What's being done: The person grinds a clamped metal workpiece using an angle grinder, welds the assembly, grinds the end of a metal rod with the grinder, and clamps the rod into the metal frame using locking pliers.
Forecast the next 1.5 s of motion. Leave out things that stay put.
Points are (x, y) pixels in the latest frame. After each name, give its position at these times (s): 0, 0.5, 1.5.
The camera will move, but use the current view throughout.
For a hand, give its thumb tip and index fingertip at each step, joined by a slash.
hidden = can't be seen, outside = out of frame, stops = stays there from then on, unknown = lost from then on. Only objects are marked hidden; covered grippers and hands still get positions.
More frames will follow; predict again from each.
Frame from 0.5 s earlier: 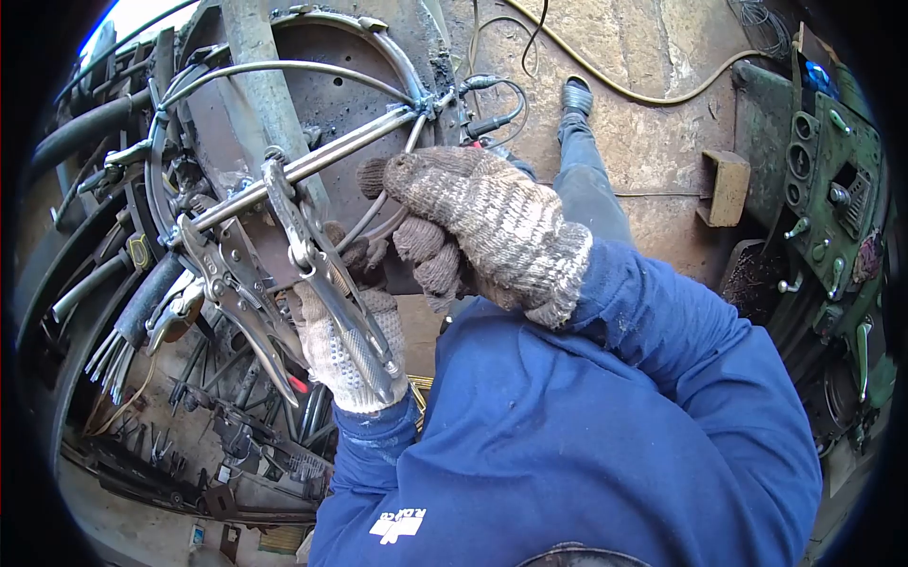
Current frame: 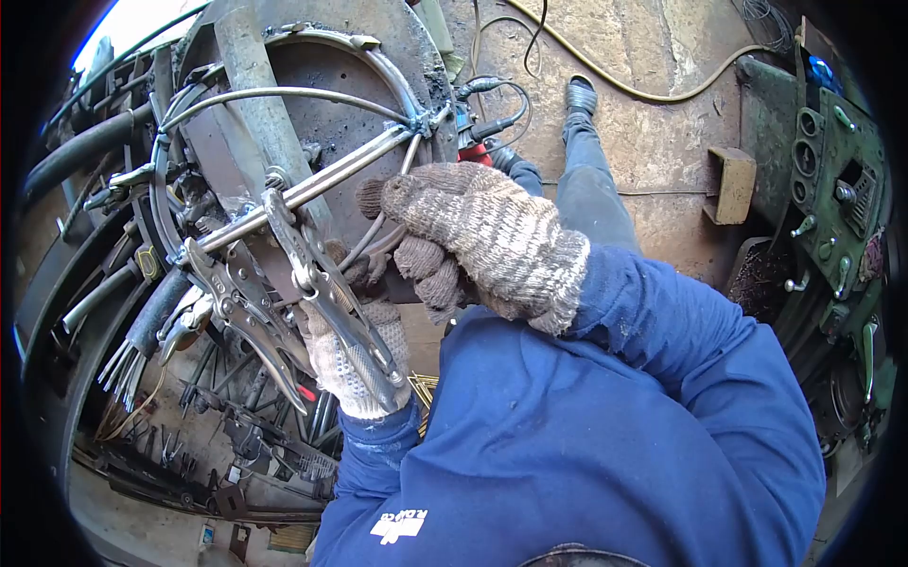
left hand: (311, 316)/(313, 269) (326, 304)/(309, 265) (336, 299)/(335, 263)

